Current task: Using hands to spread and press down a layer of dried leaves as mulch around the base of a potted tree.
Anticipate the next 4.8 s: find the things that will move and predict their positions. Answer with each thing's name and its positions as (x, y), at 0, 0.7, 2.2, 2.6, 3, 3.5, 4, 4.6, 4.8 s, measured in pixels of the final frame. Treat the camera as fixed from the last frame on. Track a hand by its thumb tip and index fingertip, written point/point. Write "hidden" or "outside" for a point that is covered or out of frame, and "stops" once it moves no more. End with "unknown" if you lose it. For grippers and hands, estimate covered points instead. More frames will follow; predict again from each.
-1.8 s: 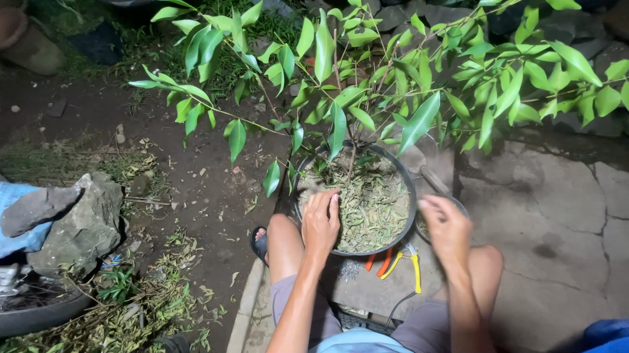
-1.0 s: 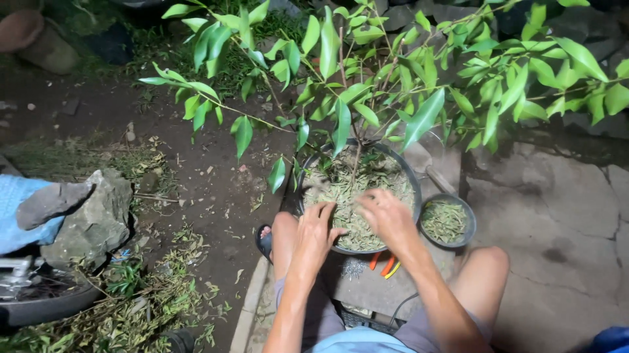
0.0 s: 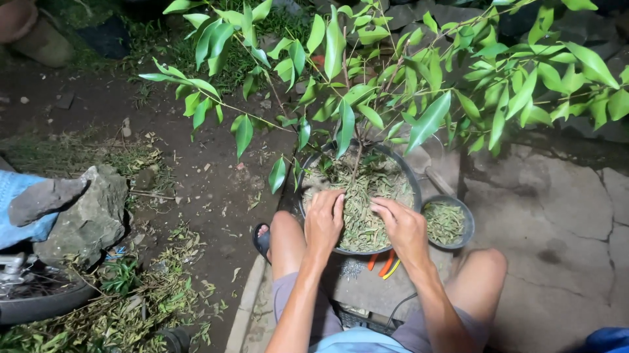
dried leaf mulch: (358, 213) (364, 212) (363, 212) (373, 214) (372, 213) (364, 215) stops
left hand: (342, 198)/(345, 193) (360, 209)/(354, 197) (356, 223)/(353, 203) (364, 207)/(363, 198) (351, 206)/(344, 191) (354, 214)/(356, 204) (357, 237)/(351, 202) (360, 215)/(360, 207) (340, 207)/(347, 206)
right hand: (373, 210)/(370, 202) (448, 214)/(448, 205) (372, 208)/(369, 199) (394, 211)/(396, 202) (454, 206)/(455, 200) (363, 207)/(367, 188) (367, 227)/(357, 209) (366, 221)/(363, 206) (380, 203)/(372, 194)

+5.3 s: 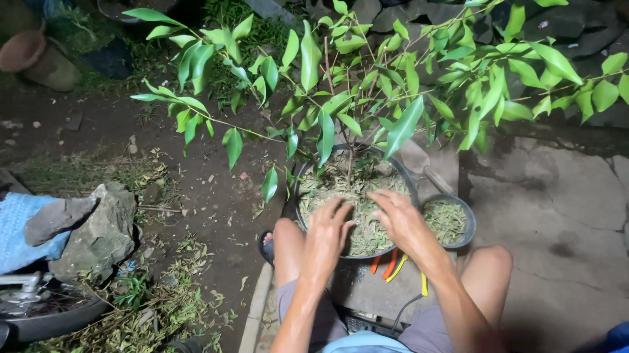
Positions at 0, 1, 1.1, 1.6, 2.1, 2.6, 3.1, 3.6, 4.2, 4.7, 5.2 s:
dried leaf mulch: (362, 218) (358, 219) (359, 220) (356, 219) (352, 218) (354, 216) (359, 215) (360, 215) (347, 217) (348, 220) (353, 220)
left hand: (353, 221)/(352, 206) (339, 214)/(340, 208) (338, 216)/(337, 208) (344, 219)/(328, 200) (349, 233)/(345, 214) (342, 205)/(344, 200) (336, 202)/(339, 201) (335, 202)/(338, 201) (328, 217)/(340, 208) (339, 234)/(341, 222) (346, 229)/(342, 215)
right hand: (372, 213)/(366, 196) (377, 209)/(373, 195) (376, 208)/(376, 188) (368, 206)/(373, 185) (356, 233)/(355, 216) (364, 219)/(367, 213) (404, 214)/(396, 204) (447, 217)/(445, 201) (350, 224)/(345, 218) (353, 239)/(347, 217) (369, 219)/(363, 212)

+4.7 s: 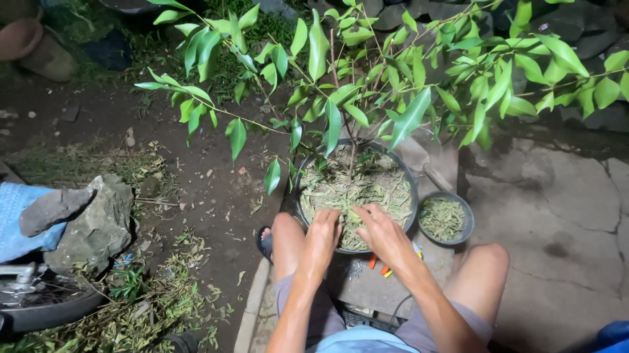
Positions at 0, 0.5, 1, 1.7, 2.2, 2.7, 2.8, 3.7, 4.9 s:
dried leaf mulch: (351, 214) (356, 214) (356, 214) (365, 210) (369, 209) (367, 210) (365, 210) (360, 213) (369, 211)
left hand: (341, 227)/(343, 215) (349, 222)/(345, 208) (348, 222)/(348, 214) (361, 214)/(360, 202) (367, 231)/(368, 220) (352, 217)/(353, 200) (345, 212)/(344, 195) (354, 222)/(357, 200) (364, 223)/(359, 198)
right hand: (356, 233)/(350, 211) (371, 213)/(365, 206) (363, 217)/(360, 211) (378, 215)/(378, 210) (449, 215)/(448, 210) (433, 212)/(429, 200) (395, 224)/(393, 208) (368, 222)/(363, 207) (398, 210)/(395, 204)

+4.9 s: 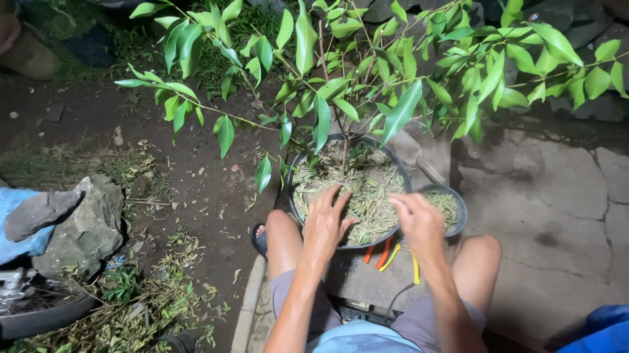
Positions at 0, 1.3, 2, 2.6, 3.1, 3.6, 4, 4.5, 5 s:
dried leaf mulch: (362, 206) (351, 206) (348, 206) (351, 206) (352, 206) (354, 206) (363, 206) (350, 207) (353, 211)
left hand: (356, 219)/(351, 193) (347, 222)/(342, 201) (331, 230)/(327, 208) (337, 216)/(337, 207) (342, 218)/(340, 210) (341, 215)/(339, 208) (358, 209)/(358, 193) (343, 227)/(341, 206) (349, 212)/(350, 197)
right hand: (390, 204)/(388, 198) (358, 217)/(361, 195) (364, 206)/(368, 191) (366, 205)/(358, 193) (368, 210)/(367, 188) (388, 204)/(381, 190) (440, 206)/(444, 198) (361, 218)/(354, 204) (358, 211)/(355, 199)

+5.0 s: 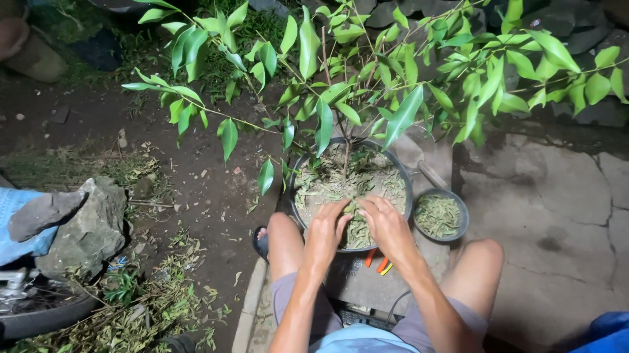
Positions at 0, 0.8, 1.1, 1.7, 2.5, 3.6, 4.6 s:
dried leaf mulch: (355, 214) (350, 214) (350, 212) (358, 200) (351, 210) (354, 208) (360, 208)
left hand: (351, 215)/(352, 200) (312, 205)/(311, 189) (319, 210)/(323, 200) (367, 225)/(368, 217) (347, 233)/(337, 205) (343, 204)/(343, 195) (346, 202)/(343, 194)
right hand: (359, 214)/(357, 202) (366, 209)/(362, 204) (372, 203)/(366, 198) (444, 205)/(443, 200) (365, 205)/(368, 189) (369, 205)/(363, 195) (458, 217)/(461, 219)

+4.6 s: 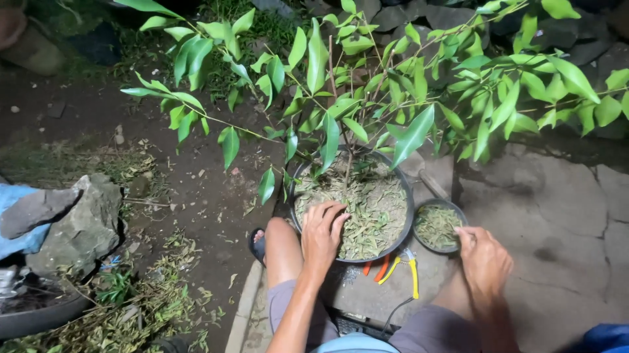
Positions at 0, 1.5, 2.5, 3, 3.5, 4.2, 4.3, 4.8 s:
dried leaf mulch: (362, 222) (349, 223) (351, 220) (353, 221) (362, 222) (352, 222) (355, 223) (347, 223)
left hand: (347, 215)/(344, 207) (344, 220)/(342, 204) (336, 212)/(340, 202) (339, 215)/(341, 203) (340, 218)/(339, 203) (342, 257)/(337, 215) (343, 243)/(340, 215) (334, 216)/(338, 206)
right hand: (459, 232)/(462, 234) (348, 234)/(346, 214) (361, 219)/(359, 203) (366, 224)/(365, 215) (442, 221)/(440, 213) (361, 212)/(356, 198) (364, 219)/(371, 191) (352, 220)/(345, 206)

